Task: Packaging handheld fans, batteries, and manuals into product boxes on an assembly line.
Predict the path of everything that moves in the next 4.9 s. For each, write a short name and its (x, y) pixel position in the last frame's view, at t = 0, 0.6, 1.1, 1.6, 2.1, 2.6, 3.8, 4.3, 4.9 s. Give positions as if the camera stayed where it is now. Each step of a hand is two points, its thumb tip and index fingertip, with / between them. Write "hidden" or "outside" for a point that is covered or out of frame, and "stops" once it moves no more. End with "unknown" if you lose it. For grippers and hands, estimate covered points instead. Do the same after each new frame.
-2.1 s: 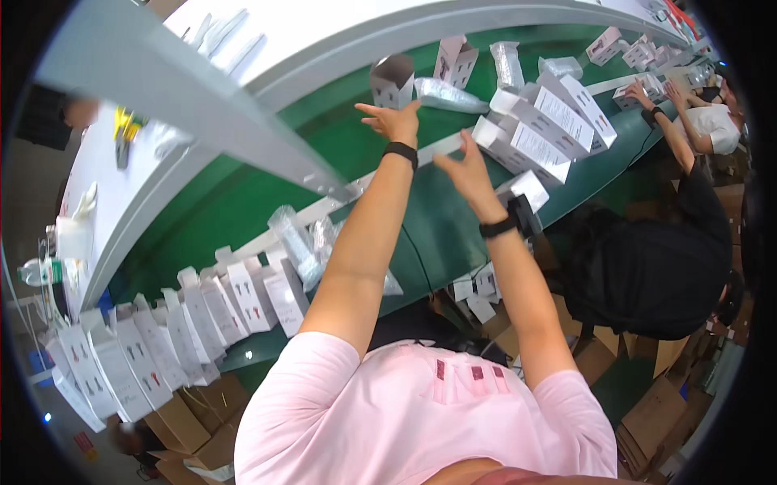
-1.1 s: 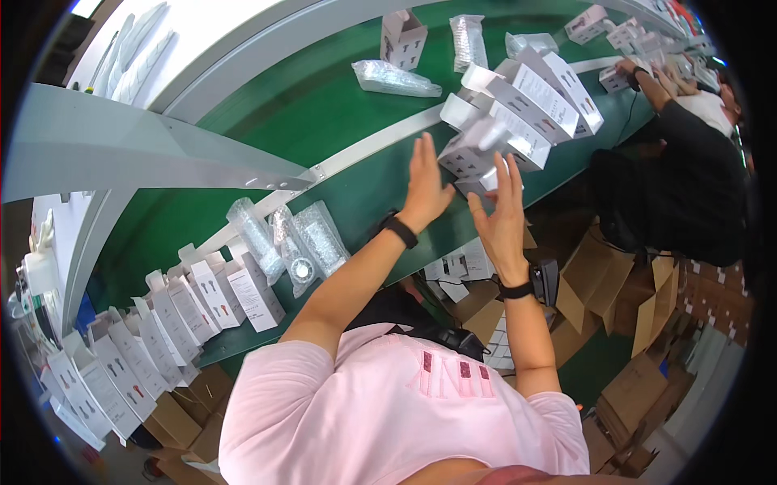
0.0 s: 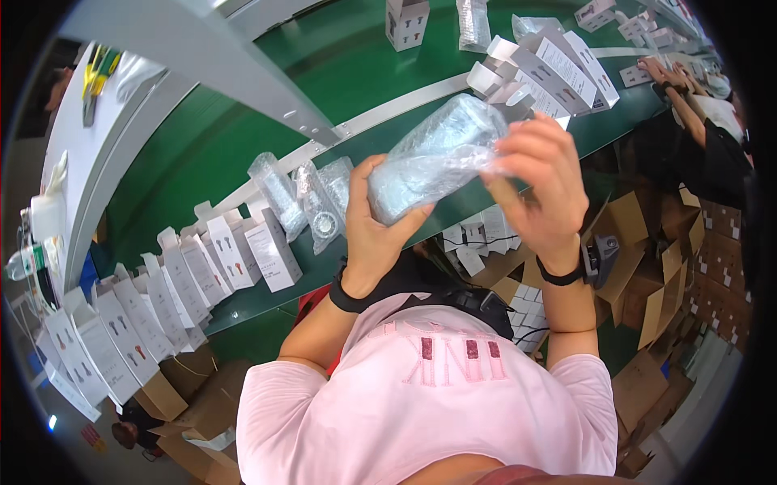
white fan box: (516, 104) (516, 104) (516, 104) (516, 104) (516, 104) (516, 104) (548, 175) (539, 283) (500, 263)
bubble-wrapped blue fan: (435, 158) (433, 237) (382, 87) hidden hidden hidden hidden hidden hidden
white fan box: (407, 21) (407, 21) (407, 21) (407, 21) (407, 21) (392, 166) (358, 183) (468, 271) (448, 244)
left hand: (426, 206)/(384, 159) (401, 277)/(413, 210) (371, 237)/(363, 206) (342, 256)/(337, 238) (389, 240)/(382, 211) (360, 136)/(329, 109) (410, 214)/(403, 193) (482, 281)/(480, 276) (464, 265)/(458, 268)
right hand: (485, 171)/(501, 155) (466, 241)/(459, 216) (397, 66)/(403, 72) (300, 73)/(304, 73) (381, 27)/(381, 12) (429, 187)/(415, 169) (541, 209)/(549, 196) (538, 289)/(540, 296) (499, 274)/(513, 261)

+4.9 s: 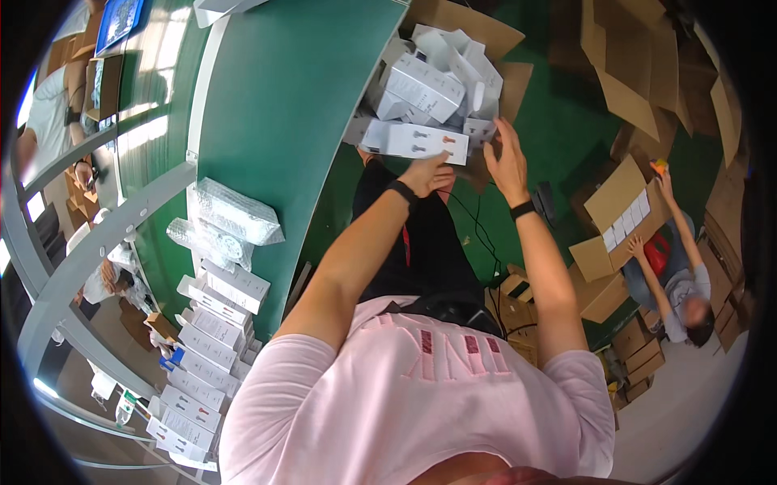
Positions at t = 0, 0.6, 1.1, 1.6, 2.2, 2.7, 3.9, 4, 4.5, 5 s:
white fan box: (415, 141) (429, 158) (429, 158) (429, 158) (429, 158) (429, 158) hidden hidden hidden hidden
bunch of white fan boxes: outside outside outside outside outside outside (452, 111) (451, 113) (447, 129) (447, 129)
white fan box: outside outside outside outside (252, 10) (250, 39) (289, 19) (289, 19) (299, 10) (391, 28)
bubble-wrapped blue fan: outside outside outside outside outside outside outside outside outside (198, 20)
left hand: (447, 154)/(448, 158) (449, 180)/(455, 179) outside/(314, 3) outside/(268, 2) outside (181, 31)/(220, 5) (429, 139)/(423, 140) (431, 153)/(416, 147) (172, 43)/(135, 65) (217, 36)/(203, 43)
right hand: (490, 145)/(497, 119) (385, 14)/outside unknown

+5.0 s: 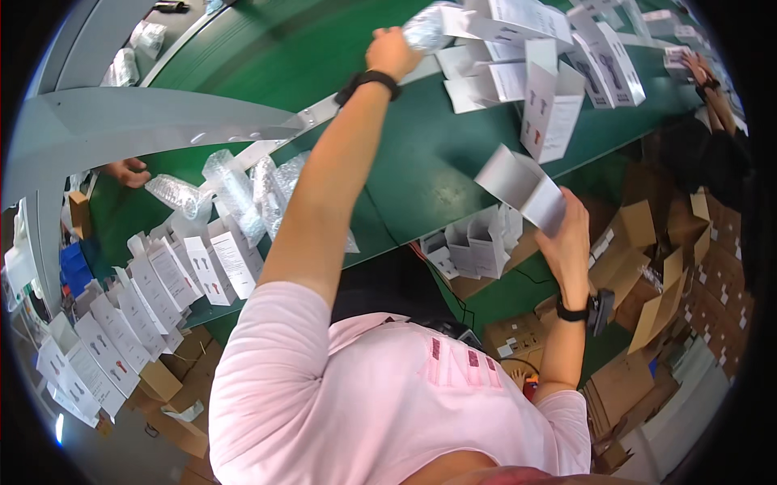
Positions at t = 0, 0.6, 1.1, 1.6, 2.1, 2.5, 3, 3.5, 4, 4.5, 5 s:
bubble-wrapped blue fan: (426, 28) (423, 171) (393, 244) (251, 345) (203, 280) (260, 290) (295, 255) (223, 353) (410, 241) (510, 217) (337, 289)
white fan box: (237, 259) (237, 259) (237, 259) (237, 259) (237, 259) (237, 259) (236, 239) (216, 281) (358, 219) (342, 243) (299, 337)
small plastic accessory bag: hidden hidden hidden hidden hidden hidden hidden (217, 304) (285, 226) (365, 149) (365, 149)
left hand: (417, 52)/(397, 38) (426, 193)/(449, 189) (412, 263)/(450, 248) (234, 303)/(259, 319) (220, 300)/(239, 283) (266, 295)/(302, 288) (271, 255)/(219, 239) (250, 315)/(185, 299) (352, 159)/(370, 180) (356, 202)/(379, 201) (261, 292)/(264, 246)
right hand: (544, 228)/(565, 189) (515, 212)/(534, 185) (449, 281)/(475, 271) (266, 359)/(238, 364) (246, 333)/(214, 261) (279, 319)/(249, 291) (290, 216)/(282, 178) (228, 347)/(192, 305) (392, 176)/(388, 182) (551, 158)/(541, 162) (349, 221)/(341, 211)

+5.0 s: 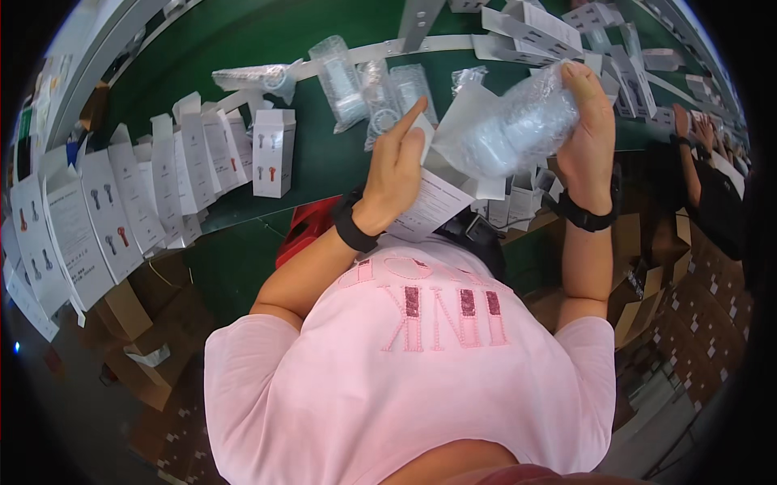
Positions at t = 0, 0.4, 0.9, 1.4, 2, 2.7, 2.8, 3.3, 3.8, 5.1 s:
bubble-wrapped blue fan: (520, 125) (406, 141) (352, 129) (429, 150) hidden hidden hidden hidden hidden hidden
white fan box: (435, 188) (403, 173) (355, 154) (420, 194) (416, 181) (455, 188) (447, 190) (464, 188) (471, 179) hidden
small plastic accessory bag: (469, 80) (469, 80) (464, 91) (442, 86) hidden hidden hidden hidden hidden hidden
white fan box: outside outside outside outside outside outside outside outside outside (467, 110)
white fan box: hidden hidden hidden hidden hidden hidden hidden hidden (488, 12) (498, 61)
left hand: (420, 129)/(422, 97) (365, 122)/(377, 91) (300, 112)/(324, 91) (384, 113)/(406, 96) (379, 113)/(401, 92) (454, 176)/(466, 134) (452, 179)/(450, 120) (471, 179)/(470, 123) (470, 150)/(474, 121) (494, 145)/(452, 104)
right hand: (572, 69)/(557, 68) (430, 146)/(422, 135) (458, 83)/(474, 74) (470, 67)/(485, 63) (433, 195)/(448, 187) (510, 165)/(484, 124) (492, 165)/(473, 132) (504, 171)/(482, 143) (477, 167)/(484, 126) (530, 72)/(514, 54)

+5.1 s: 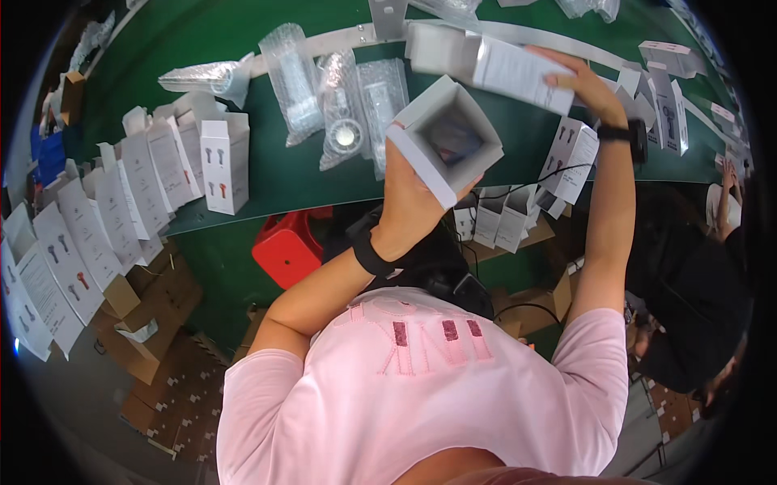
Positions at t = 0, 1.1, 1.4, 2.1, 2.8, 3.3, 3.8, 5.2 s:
white fan box: (444, 139) (506, 248) (516, 214) (452, 115) (430, 81) stops
white fan box: (504, 67) (555, 164) (546, 114) (556, 82) (526, 88) (526, 88) hidden hidden
white fan box: hidden hidden (473, 60) (475, 78) stops
white fan box: hidden hidden hidden outside outside (559, 33) hidden hidden
bubble-wrapped blue fan: hidden hidden hidden outside (340, 1) (302, 16) (232, 104) (233, 144)
left hand: (479, 185)/(431, 122) (503, 276)/(517, 238) (513, 240)/(512, 164) (453, 70)/(428, 71) outside outside (223, 144)/(66, 118) (191, 213)/(107, 195)
right hand: (546, 82)/(529, 54) (607, 165)/(593, 143) (589, 155)/(565, 128) (575, 113)/(566, 108) outside (548, 80)/(580, 82) (443, 56)/outside (196, 261)/(140, 250)

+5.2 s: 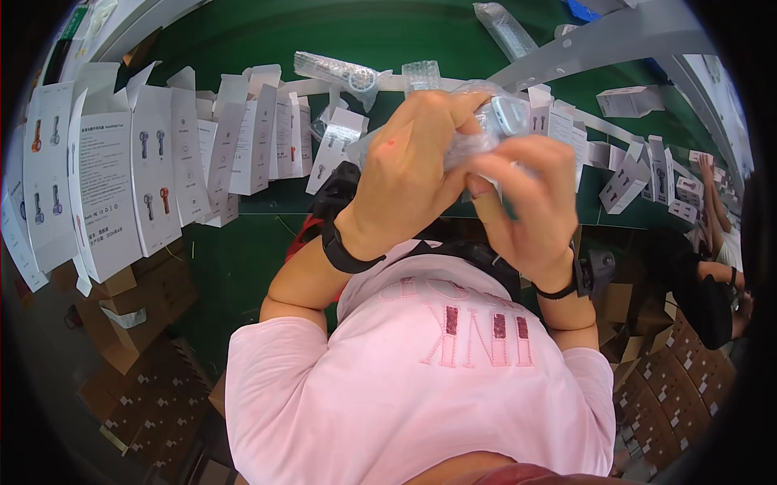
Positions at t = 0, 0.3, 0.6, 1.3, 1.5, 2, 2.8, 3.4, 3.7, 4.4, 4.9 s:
bubble-wrapped blue fan: (467, 127) (472, 204) (551, 198) (579, 184) (567, 195) (540, 195) (513, 172) (316, 220) (322, 210) (466, 173) (493, 191)
white fan box: (336, 150) (336, 150) (336, 150) (393, 178) (394, 185) (384, 213) (480, 241) (318, 228) (315, 227) (446, 222) (474, 244)
small plastic accessory bag: hidden hidden hidden (394, 172) (390, 158) (384, 135) (381, 139) (383, 134) (375, 133) (447, 197) hidden
left hand: (470, 152)/(478, 101) (485, 194)/(467, 151) (384, 170)/(368, 148) (382, 229)/(354, 156) (391, 191)/(360, 122) (363, 166)/(393, 173) (471, 180)/(472, 192) (270, 234)/(284, 198) (281, 224)/(288, 193) (418, 169)/(447, 151) (477, 206)/(465, 162)
right hand: (472, 184)/(485, 149) (457, 213)/(466, 163) (569, 158)/(544, 152) (619, 143)/(589, 112) (579, 168)/(555, 127) (567, 132)/(555, 129) (528, 146)/(504, 132) (389, 145)/(392, 140) (387, 142)/(385, 128) (503, 226)/(467, 189) (496, 269)/(499, 230)

